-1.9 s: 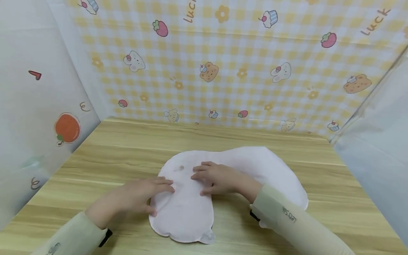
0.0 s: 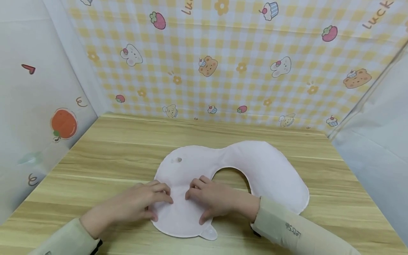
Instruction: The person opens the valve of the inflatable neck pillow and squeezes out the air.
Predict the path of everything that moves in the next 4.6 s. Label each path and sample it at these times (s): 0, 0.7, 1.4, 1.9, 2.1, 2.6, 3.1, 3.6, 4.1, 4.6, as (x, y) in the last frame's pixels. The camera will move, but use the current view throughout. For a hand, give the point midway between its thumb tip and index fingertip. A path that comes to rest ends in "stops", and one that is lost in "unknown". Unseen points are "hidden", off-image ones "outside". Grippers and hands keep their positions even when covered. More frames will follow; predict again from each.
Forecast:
left hand: (161, 214) (167, 214) (177, 224) (172, 220) (170, 217) (166, 209) (168, 201) (167, 192) (166, 189) (167, 188)
right hand: (190, 213) (190, 204) (190, 201) (190, 202) (189, 200) (189, 197) (191, 187) (189, 176) (186, 171) (185, 170)

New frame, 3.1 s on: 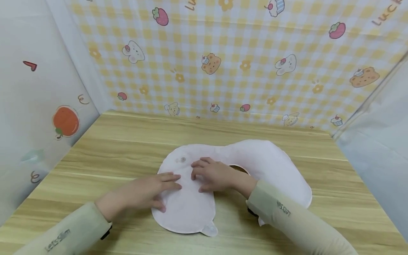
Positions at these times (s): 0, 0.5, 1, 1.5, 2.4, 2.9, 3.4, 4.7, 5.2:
pink inflatable neck pillow: (229, 155) (231, 153) (231, 150) (230, 150) (229, 155) (228, 155) (227, 155) (224, 159) (225, 164)
left hand: (170, 200) (169, 191) (168, 188) (169, 188) (181, 158) (182, 163) stops
right hand: (193, 187) (191, 175) (188, 170) (187, 169) (260, 173) (257, 186) (255, 189) stops

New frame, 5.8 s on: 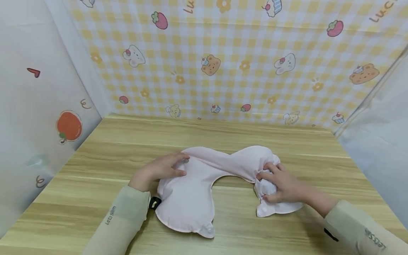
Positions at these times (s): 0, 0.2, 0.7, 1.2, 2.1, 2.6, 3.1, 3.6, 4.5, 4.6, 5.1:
pink inflatable neck pillow: (227, 165) (227, 164) (226, 163) (227, 165) (227, 164) (226, 161) (229, 157) (227, 157) stops
right hand: (257, 191) (256, 191) (252, 191) (251, 189) (253, 189) (254, 187) (247, 167) (240, 166) stops

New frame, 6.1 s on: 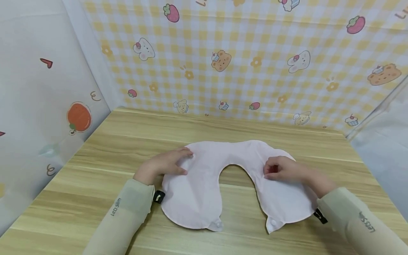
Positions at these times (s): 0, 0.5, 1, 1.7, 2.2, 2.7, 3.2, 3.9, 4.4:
right hand: (265, 178) (257, 175) (256, 172) (252, 165) (243, 159) (239, 157) (251, 155) (249, 164) (249, 165)

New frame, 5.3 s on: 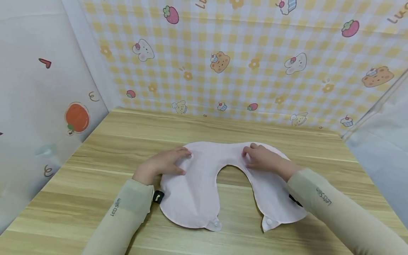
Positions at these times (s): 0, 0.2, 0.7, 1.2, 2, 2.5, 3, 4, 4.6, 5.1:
left hand: (185, 165) (185, 165) (185, 165) (186, 164) (186, 164) (186, 164) (186, 164) (181, 182) (175, 211) (175, 205)
right hand: (243, 162) (240, 161) (236, 158) (223, 154) (201, 160) (194, 161) (191, 162) (202, 177) (202, 214) (200, 204)

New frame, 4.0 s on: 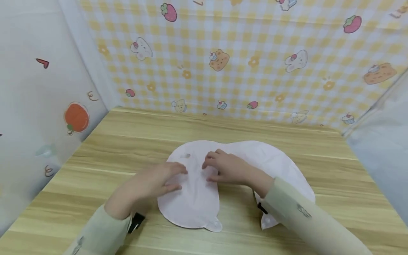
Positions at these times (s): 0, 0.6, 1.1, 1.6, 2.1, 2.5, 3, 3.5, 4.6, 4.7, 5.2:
left hand: (180, 182) (175, 211) (175, 205) (173, 198) (172, 196) (174, 198) (172, 194) (172, 191) (176, 171) (177, 169) (173, 164)
right hand: (202, 176) (201, 214) (199, 203) (194, 207) (189, 198) (190, 187) (192, 175) (194, 168) (191, 166) (191, 166) (204, 163)

